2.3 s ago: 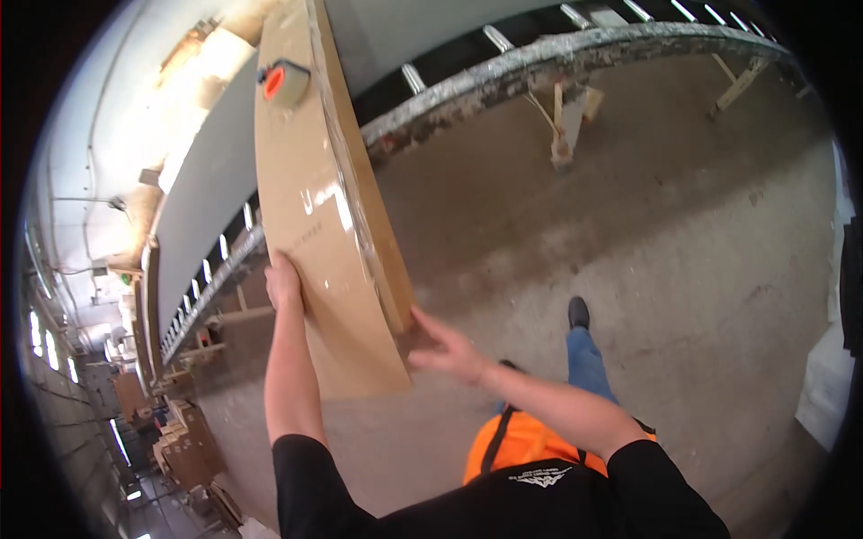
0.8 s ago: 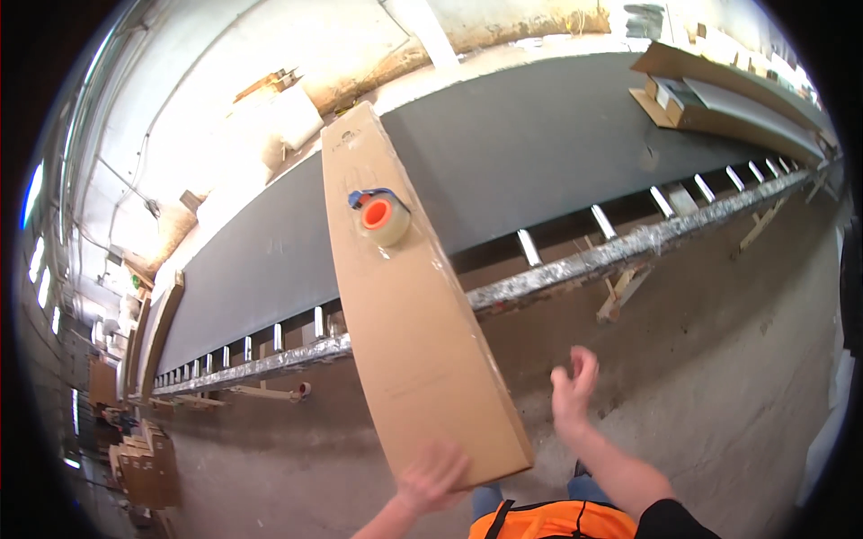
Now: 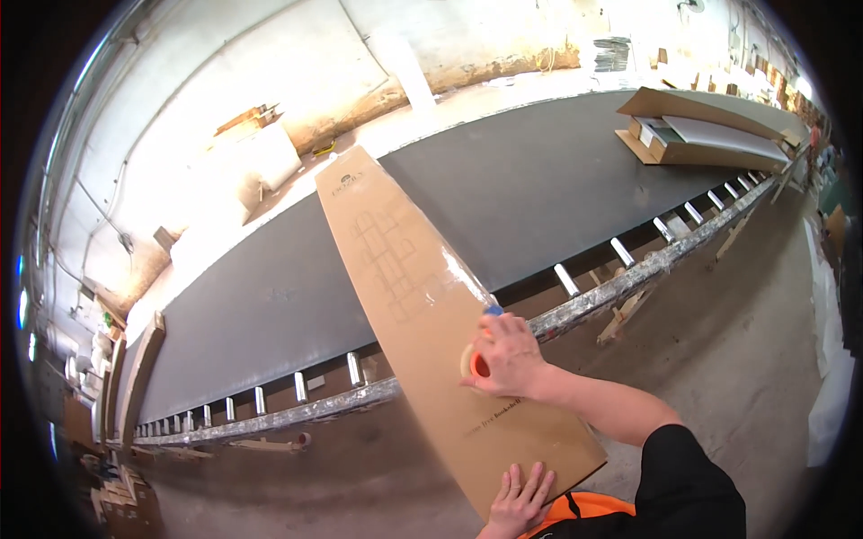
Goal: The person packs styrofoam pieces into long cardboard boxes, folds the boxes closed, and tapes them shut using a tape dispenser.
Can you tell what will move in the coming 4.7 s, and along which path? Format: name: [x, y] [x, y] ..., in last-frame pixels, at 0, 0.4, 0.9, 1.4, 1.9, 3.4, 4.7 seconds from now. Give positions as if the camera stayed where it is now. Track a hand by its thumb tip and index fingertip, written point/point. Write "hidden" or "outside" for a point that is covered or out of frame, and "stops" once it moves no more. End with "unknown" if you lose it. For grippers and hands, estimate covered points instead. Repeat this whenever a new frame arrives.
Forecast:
long closed cardboard box with logo: [431, 323] [439, 335] [455, 342] [444, 359] [427, 385] [454, 396] [412, 424]
orange and blue tape dispenser: [481, 353] [496, 357] [578, 413] [570, 487] [560, 538] outside outside
left hand: [553, 500]/[553, 472] [544, 495]/[546, 466] [541, 481]/[536, 453] [524, 493]/[511, 465] [487, 510]/[479, 476] [499, 515]/[505, 480] [543, 462]/[539, 450]
right hand: [477, 371]/[479, 338] [508, 365]/[508, 338] [571, 421]/[558, 389] [571, 506]/[575, 495] [560, 531]/[559, 515] outside/[518, 513] outside/[504, 529]

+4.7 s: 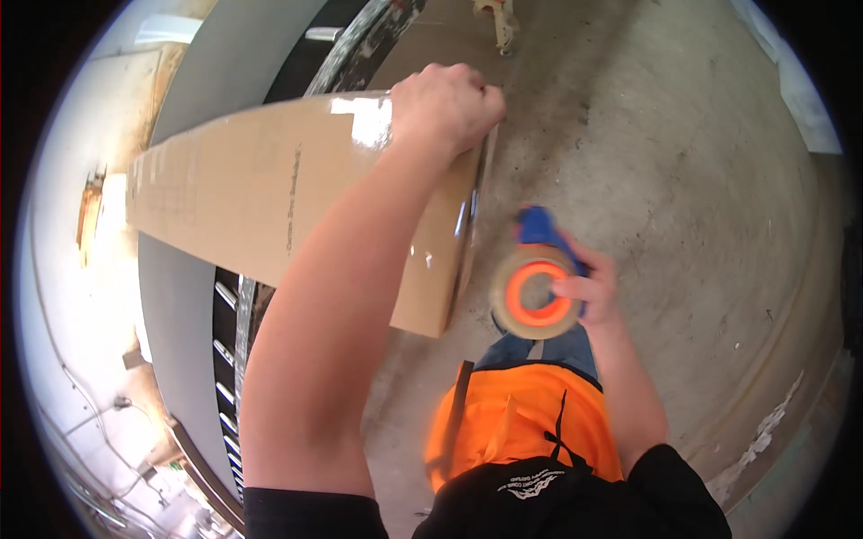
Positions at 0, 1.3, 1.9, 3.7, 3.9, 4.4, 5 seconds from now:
long closed cardboard box with logo: [276, 189] [223, 194] [177, 244] [129, 140] [129, 157] [105, 192] [105, 192]
orange and blue tape dispenser: [539, 280] [496, 325] [550, 220] [209, 111] [191, 162] [158, 208] [611, 79]
left hand: [485, 97]/[473, 100] [400, 213]/[398, 213] [394, 231]/[400, 253] [230, 310]/[197, 325] [250, 327]/[208, 342] [181, 316]/[161, 341] unknown
right hand: [549, 307]/[536, 250] [527, 330]/[481, 317] [570, 241]/[532, 181] [213, 104]/[215, 98] [196, 157]/[191, 141] [166, 217]/[160, 207] [619, 96]/[610, 79]

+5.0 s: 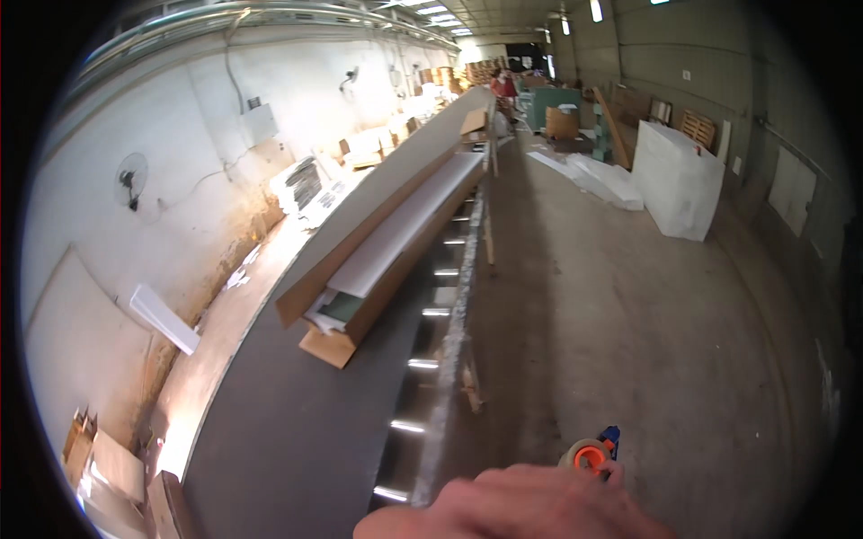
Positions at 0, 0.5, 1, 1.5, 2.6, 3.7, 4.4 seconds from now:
orange and blue tape dispenser: [591, 457] [605, 395] [521, 259] [448, 214] [499, 201] hidden [441, 198]
long open cardboard box: [384, 256] [384, 256] [398, 251] [405, 255] [440, 234] [443, 172] [443, 172]
long white styrofoam sheet: [402, 232] [402, 232] [402, 232] [402, 232] [402, 232] [432, 288] [406, 267]
left hand: outside [513, 318]/[499, 289] [406, 301]/[393, 283] [395, 321]/[394, 320] [429, 358]/[413, 357] [455, 257]/[442, 252] [485, 154]/[480, 139]
right hand: [600, 468]/[589, 454] [618, 393]/[606, 390] [536, 264]/[522, 263] [455, 223]/[449, 222] [509, 210]/[502, 210] unknown

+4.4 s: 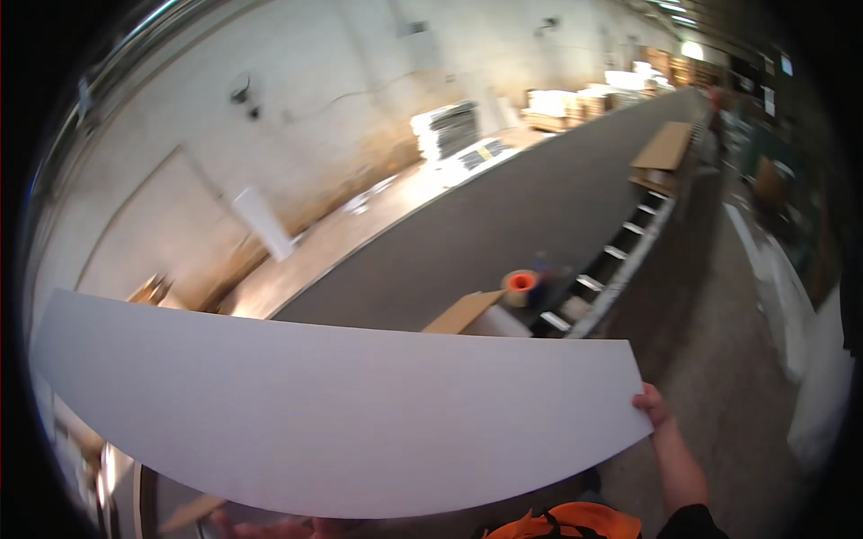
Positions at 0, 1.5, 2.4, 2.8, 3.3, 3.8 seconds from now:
long open cardboard box: [465, 321] [465, 321] [465, 321] [465, 321] [465, 321] [407, 443]
long white styrofoam sheet: [351, 418] [748, 187] [682, 165] hidden hidden hidden
long cardboard box with loose lid: [663, 154] [663, 154] [673, 166] [663, 188] stops
left hand: [333, 519]/[286, 517] [671, 195]/[676, 205] [638, 159]/[641, 157] [673, 175]/[669, 181] [810, 192]/[801, 171] [744, 421]/[699, 417]
right hand: [637, 401]/[623, 389] [750, 224]/[761, 219] [679, 179]/[691, 178] [692, 200]/[694, 189] [637, 278]/[632, 275] [478, 388]/[478, 386]

